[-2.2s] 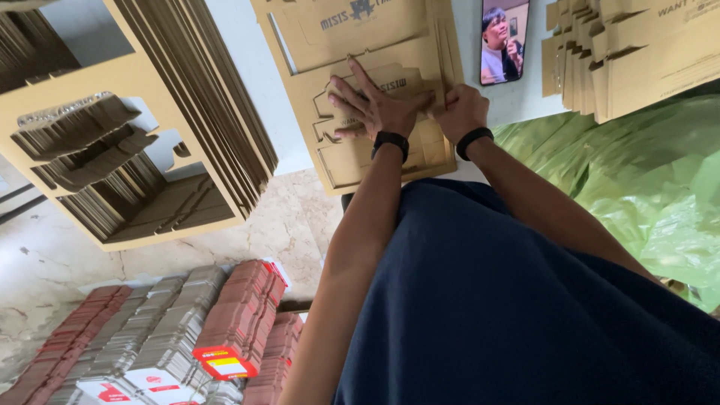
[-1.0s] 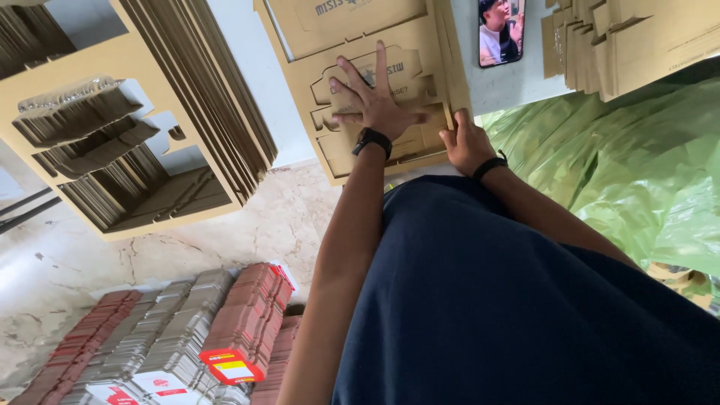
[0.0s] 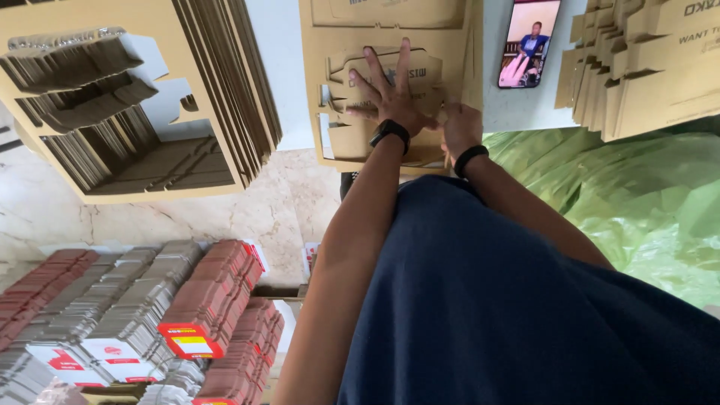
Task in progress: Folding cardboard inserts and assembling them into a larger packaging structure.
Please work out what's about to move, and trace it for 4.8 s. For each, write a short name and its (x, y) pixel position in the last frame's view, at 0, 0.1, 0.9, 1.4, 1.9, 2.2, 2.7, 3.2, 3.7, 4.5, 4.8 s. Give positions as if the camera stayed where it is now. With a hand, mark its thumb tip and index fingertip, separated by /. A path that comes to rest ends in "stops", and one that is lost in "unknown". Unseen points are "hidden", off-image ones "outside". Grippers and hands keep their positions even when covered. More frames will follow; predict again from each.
bunch of brown cardboard cutout frames: (391, 36) (393, 40) (393, 41) (396, 40) (392, 40) (391, 38) (391, 39) (393, 34) (400, 28) (406, 31) (406, 31)
left hand: (442, 124)/(401, 47) (446, 122)/(403, 46) (441, 100)/(407, 44) (446, 97)/(407, 45) (429, 80)/(387, 46) (433, 78)/(384, 46) (428, 78)/(385, 44) (430, 72)/(389, 41) (408, 82)/(377, 46) (344, 54)/(334, 16) (348, 51)/(338, 16)
right hand: (449, 99)/(452, 118) (449, 102)/(456, 112) (453, 104)/(453, 108) (457, 94)/(461, 106) (442, 84)/(459, 93) (441, 90)/(455, 91) (457, 73)/(442, 81) (457, 73)/(461, 85) (474, 67)/(466, 76) (481, 64)/(478, 85) (485, 62)/(473, 71)

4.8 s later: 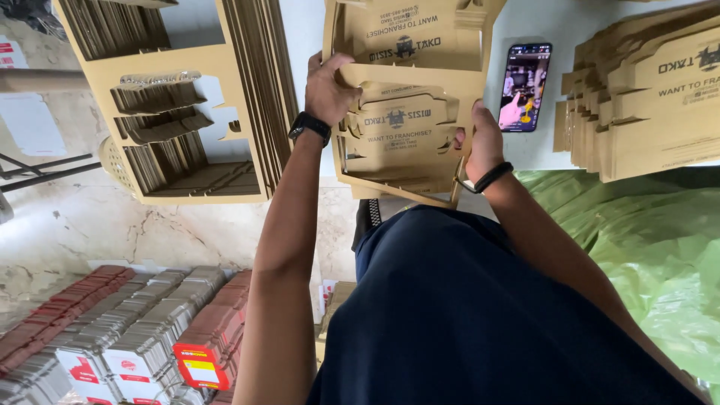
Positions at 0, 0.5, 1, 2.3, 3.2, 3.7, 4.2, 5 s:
bunch of brown cardboard cutout frames: (411, 77) (430, 99) (436, 115) (71, 90) outside (182, 63) (203, 57) (151, 55)
left hand: (363, 92)/(355, 65) (389, 118)/(397, 87) (382, 150)/(406, 121) outside outside (139, 80)/(117, 52) (167, 91)/(155, 55) (90, 100)/(38, 65)
right hand: (478, 102)/(469, 110) (483, 124)/(471, 131) (475, 124)/(460, 127) (236, 50)/(249, 46) (150, 19)/(248, 20) (215, 76)/(224, 30) (228, 76)/(243, 39) (382, 166)/(391, 158)

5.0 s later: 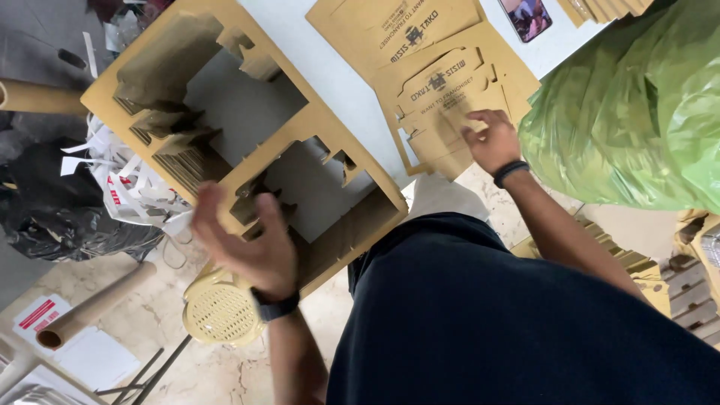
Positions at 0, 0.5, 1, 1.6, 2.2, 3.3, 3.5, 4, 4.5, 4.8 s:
single brown cardboard cutout frame: (432, 56) (432, 56) (425, 55) (421, 61) (424, 58) (439, 51) (459, 48) (425, 108) (257, 150) (242, 161)
left hand: (270, 190)/(226, 184) (435, 108)/(431, 102) (361, 63)/(336, 69) (363, 78)/(350, 86) (364, 82)/(359, 90) (398, 78)/(392, 82) (427, 69)/(418, 77) (328, 202)/(267, 213) (140, 240)/(84, 239) (148, 228)/(89, 216)
right hand: (464, 130)/(468, 117) (504, 100)/(506, 88) (520, 83)/(521, 72) (478, 45)/(487, 26) (482, 39)/(490, 22) (499, 41)/(502, 17) (508, 42)/(518, 17) (538, 32)/outside (386, 78)/(387, 39) (343, 109)/(344, 79)

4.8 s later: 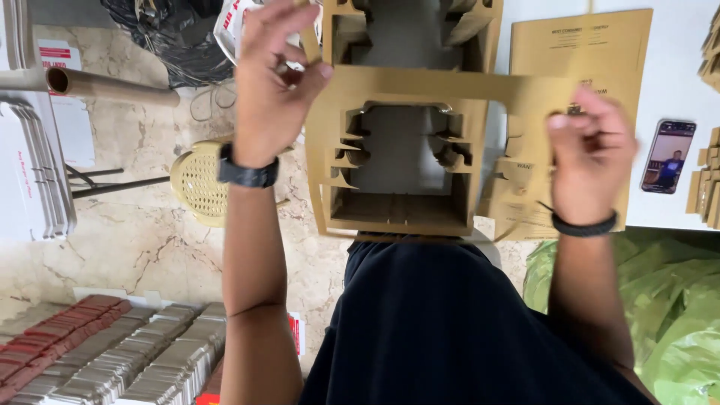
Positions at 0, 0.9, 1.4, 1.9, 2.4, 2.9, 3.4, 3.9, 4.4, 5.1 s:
single brown cardboard cutout frame: (439, 85) (412, 96) (409, 96) (412, 95) (412, 95) (407, 93) (416, 95) (422, 94) stops
bunch of printed die-cut box blanks: (546, 180) (546, 180) (546, 180) (546, 180) (546, 180) (546, 180) (546, 180) (550, 196) (542, 191) (549, 193)
left hand: (329, 68)/(321, 16) (335, 75)/(328, 33) (324, 62)/(324, 39) (354, 117)/(347, 81) (347, 116)/(344, 87) (339, 115)/(343, 86) (352, 115)/(349, 72) (466, 161)/(460, 128) (511, 232)/(486, 208) (532, 216)/(509, 207)
right hand: (550, 118)/(573, 96) (485, 110)/(494, 97) (486, 110)/(493, 97) (462, 120)/(483, 79) (461, 117)/(477, 86) (511, 120)/(541, 92) (548, 241)/(558, 245) (586, 226)/(616, 226) (579, 231)/(613, 218) (611, 220)/(604, 209)

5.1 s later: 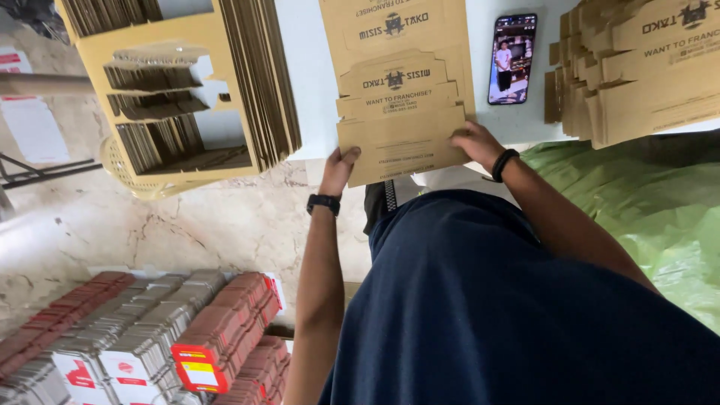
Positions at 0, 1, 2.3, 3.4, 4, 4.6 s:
bunch of printed die-cut box blanks: (403, 121) (405, 96) (667, 100) (686, 70) (650, 70) (650, 70)
stack of rectangular printed cardboard sheets: (396, 43) (396, 43) (396, 43) (396, 43) (406, 65) (405, 73)
left hand: (363, 147)/(351, 141) (370, 125)/(345, 105) (505, 188)/(510, 163) (452, 377)/(520, 352) (364, 159)/(358, 157) (375, 144)/(366, 148)
right hand: (445, 140)/(449, 130) (460, 98)/(465, 75) (669, 142)/(678, 126) outside (471, 141)/(485, 126) (373, 153)/(390, 157)

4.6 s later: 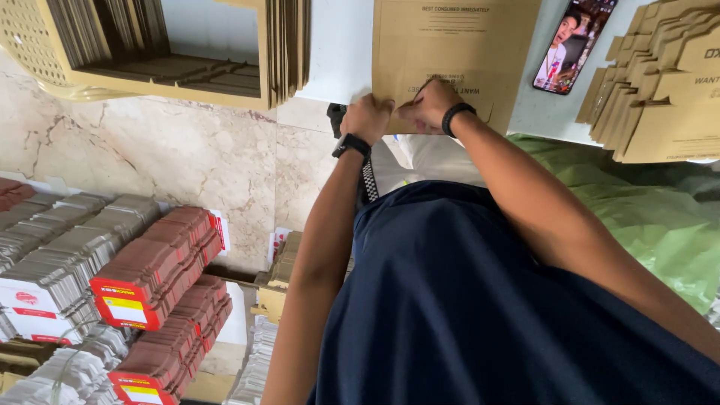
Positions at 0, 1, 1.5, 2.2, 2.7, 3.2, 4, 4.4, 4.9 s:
stack of rectangular printed cardboard sheets: (452, 28) outside outside outside outside outside outside outside outside
left hand: (395, 103)/(379, 105) (409, 103)/(395, 116) (396, 129)/(380, 129) (387, 77)/(377, 89) (391, 67)/(374, 90) (389, 72)/(368, 90) (393, 78)/(380, 95) (387, 58)/(380, 65) (410, 74)/(394, 79)
right hand: (395, 115)/(412, 124) (392, 115)/(407, 125) (402, 95)/(406, 111) (389, 58)/(397, 75) (390, 86)/(402, 98) (395, 90)/(396, 100) (396, 98)/(398, 100) (397, 91)/(395, 107) (402, 66)/(399, 85)

